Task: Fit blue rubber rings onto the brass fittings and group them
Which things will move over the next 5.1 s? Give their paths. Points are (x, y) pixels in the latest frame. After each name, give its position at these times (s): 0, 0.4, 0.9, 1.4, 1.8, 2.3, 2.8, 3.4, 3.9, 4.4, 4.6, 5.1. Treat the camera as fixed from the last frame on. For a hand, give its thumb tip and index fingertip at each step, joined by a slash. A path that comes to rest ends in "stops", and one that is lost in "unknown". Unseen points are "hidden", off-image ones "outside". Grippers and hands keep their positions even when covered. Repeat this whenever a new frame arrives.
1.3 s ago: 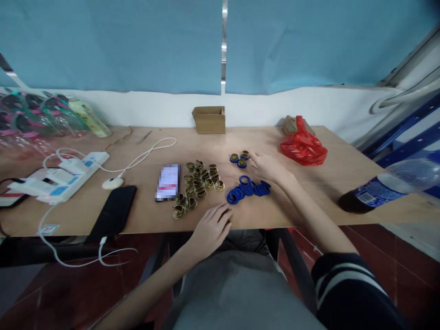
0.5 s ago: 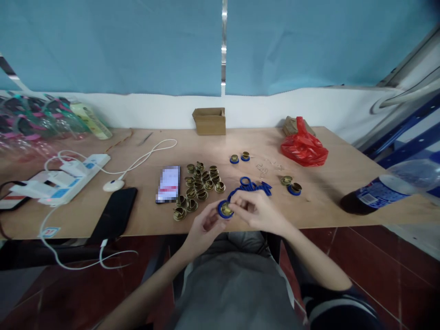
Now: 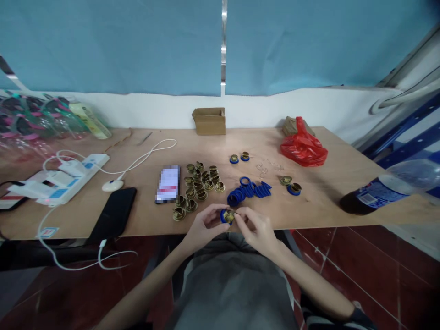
brass fitting with blue ring: (227, 216) (228, 216) (228, 217) (229, 216) (230, 217) (229, 213) (227, 215) (228, 213) (229, 214) (231, 220) (232, 220) (241, 217)
blue rubber ring: hidden hidden (239, 194) (244, 212) (237, 217) (244, 213) (251, 213) stops
right hand: (237, 215)/(235, 218) (239, 200)/(240, 196) (239, 196)/(240, 193) (247, 208)/(247, 206) (241, 213)/(242, 212) (247, 209)/(247, 208) (256, 210)/(255, 211) (255, 209)/(254, 208) (243, 221)/(241, 211) (234, 226)/(230, 214) (234, 226)/(231, 216) (243, 221)/(243, 213)

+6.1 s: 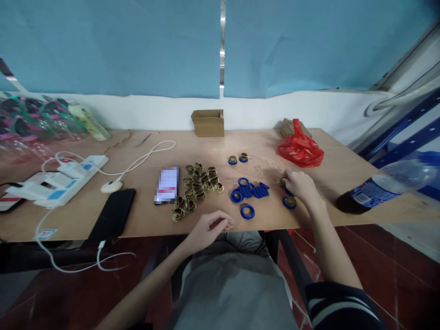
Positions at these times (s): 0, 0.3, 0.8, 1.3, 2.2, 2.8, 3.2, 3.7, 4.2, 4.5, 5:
brass fitting: (283, 182) (266, 183) (227, 226) (225, 215) (231, 221) (231, 219) (229, 223) (234, 223) (232, 221) (233, 221) (233, 225)
blue rubber ring: (247, 211) (247, 211) (247, 211) (247, 211) (230, 222) (231, 219) (226, 223) (233, 221) stops
left hand: (230, 222)/(234, 225) (229, 220)/(234, 223) (225, 228)/(236, 216) (227, 221)/(228, 209) (234, 236)/(227, 220) (231, 224)/(231, 217) (230, 227)/(232, 222) (229, 221)/(236, 218) (228, 218)/(232, 215) (228, 218)/(232, 216) (230, 221)/(232, 220)
right hand: (286, 178)/(284, 179) (276, 192)/(269, 188) (240, 242)/(231, 240) (246, 216)/(247, 208) (231, 230)/(231, 216) (230, 228)/(230, 212) (228, 233)/(227, 214) (234, 232)/(234, 214) (242, 221)/(238, 211) (241, 223)/(234, 213) (240, 222)/(235, 223)

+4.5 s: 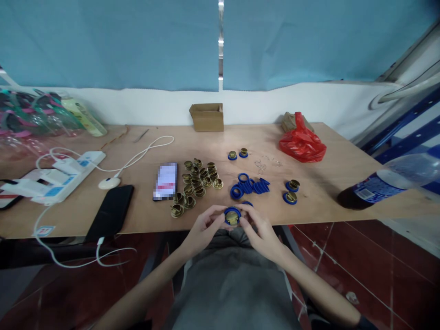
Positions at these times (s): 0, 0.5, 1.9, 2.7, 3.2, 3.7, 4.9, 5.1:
brass fitting: (232, 217) (233, 221) (234, 222) (220, 212) stops
blue rubber ring: (232, 216) (233, 218) (234, 219) (222, 211) stops
blue rubber ring: (247, 204) (247, 204) (247, 204) (246, 208) (246, 208) (236, 216) (243, 210) (242, 211)
left hand: (228, 214)/(232, 211) (229, 217)/(232, 216) (231, 219)/(234, 220) (227, 220)/(222, 206) (227, 221)/(225, 208) (229, 222)/(228, 206) stops
right hand: (240, 218)/(234, 209) (240, 218)/(235, 219) (241, 219)/(233, 216) (246, 209)/(245, 206) (243, 213)/(244, 203) (237, 221)/(233, 210) (246, 212)/(239, 207) (245, 212)/(239, 210)

